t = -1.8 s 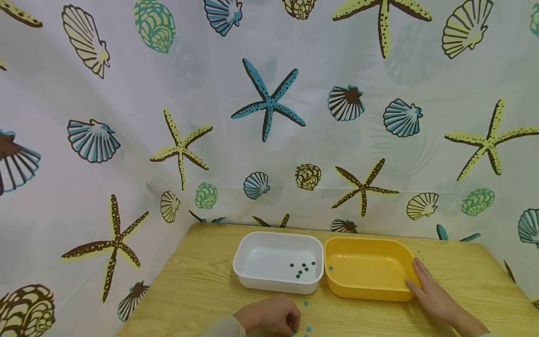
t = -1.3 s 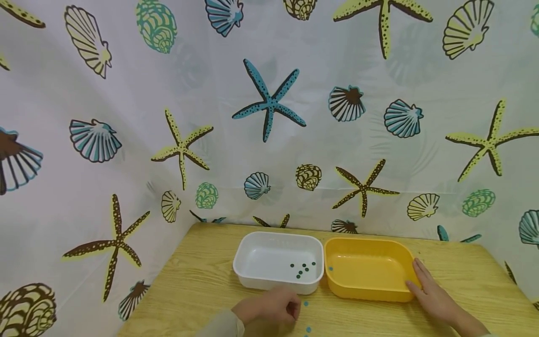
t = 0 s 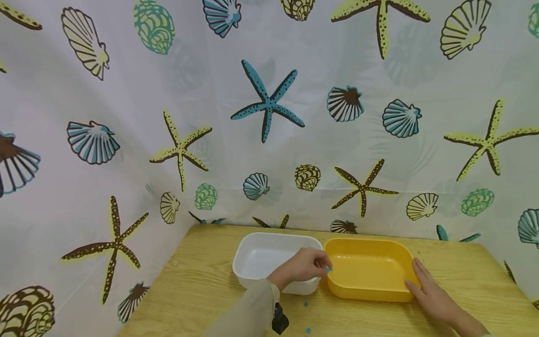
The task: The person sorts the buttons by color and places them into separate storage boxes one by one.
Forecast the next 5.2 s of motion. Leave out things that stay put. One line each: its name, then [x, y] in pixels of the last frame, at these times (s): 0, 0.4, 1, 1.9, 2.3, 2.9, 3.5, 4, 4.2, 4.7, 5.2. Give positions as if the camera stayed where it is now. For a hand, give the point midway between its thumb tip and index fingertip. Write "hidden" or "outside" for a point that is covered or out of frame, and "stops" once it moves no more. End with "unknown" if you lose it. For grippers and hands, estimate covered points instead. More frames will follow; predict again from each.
small blue button: [328, 269] [337, 267] [340, 265] [334, 273] stops
left hand: [309, 260] [317, 258] [320, 256] [320, 253] [319, 254] [305, 279] [293, 303] [292, 314] [292, 315] [292, 314] [288, 311]

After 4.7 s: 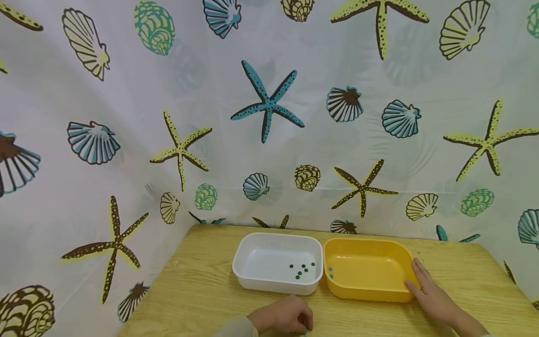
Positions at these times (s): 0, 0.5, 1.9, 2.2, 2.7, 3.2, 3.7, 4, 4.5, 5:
small blue button: [307, 331] hidden hidden hidden hidden [335, 267] [340, 265] hidden hidden hidden
left hand: [291, 314] [288, 311] [305, 294] [311, 288] [314, 266] [318, 257] [321, 256] stops

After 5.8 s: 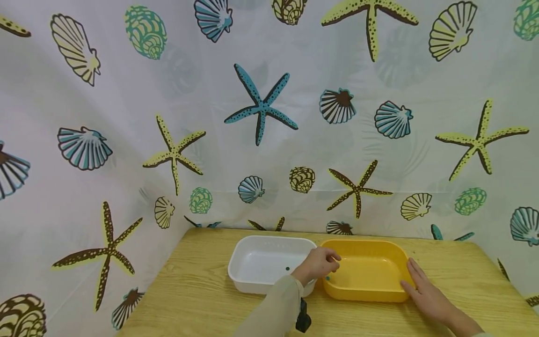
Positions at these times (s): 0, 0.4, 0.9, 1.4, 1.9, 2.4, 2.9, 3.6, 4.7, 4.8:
left hand: [319, 254] [320, 256] [313, 278] [301, 302] [290, 317] [292, 323] [288, 323] [287, 323] [291, 307] [292, 305]

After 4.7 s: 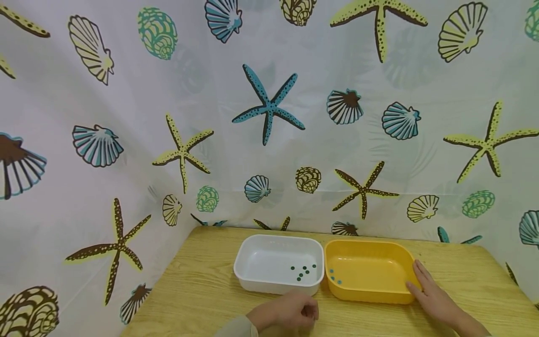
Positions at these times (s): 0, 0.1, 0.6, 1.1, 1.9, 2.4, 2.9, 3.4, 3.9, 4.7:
left hand: [296, 306] [297, 304] [303, 297] [308, 287] [314, 265] [318, 260] [324, 258] [325, 256] [324, 254] [323, 252]

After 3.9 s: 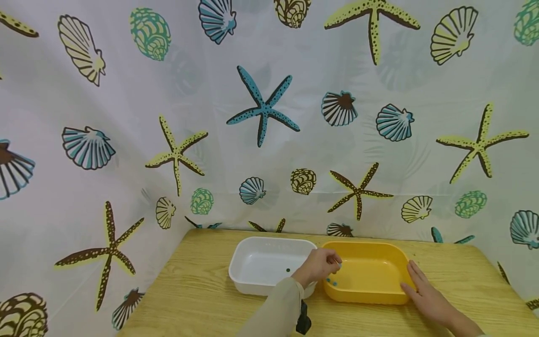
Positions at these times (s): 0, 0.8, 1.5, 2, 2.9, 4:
left hand: [320, 256] [319, 253] [303, 263] [295, 281] [286, 301] [287, 310]

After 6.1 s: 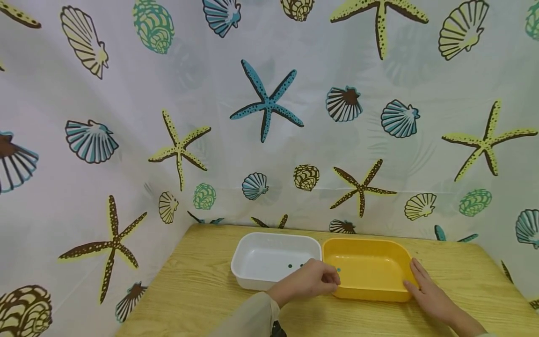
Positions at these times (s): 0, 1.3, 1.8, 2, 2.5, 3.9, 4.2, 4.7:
left hand: [318, 275] [331, 263] [332, 262] [332, 262] [332, 258] [309, 301] [306, 316] [307, 321]

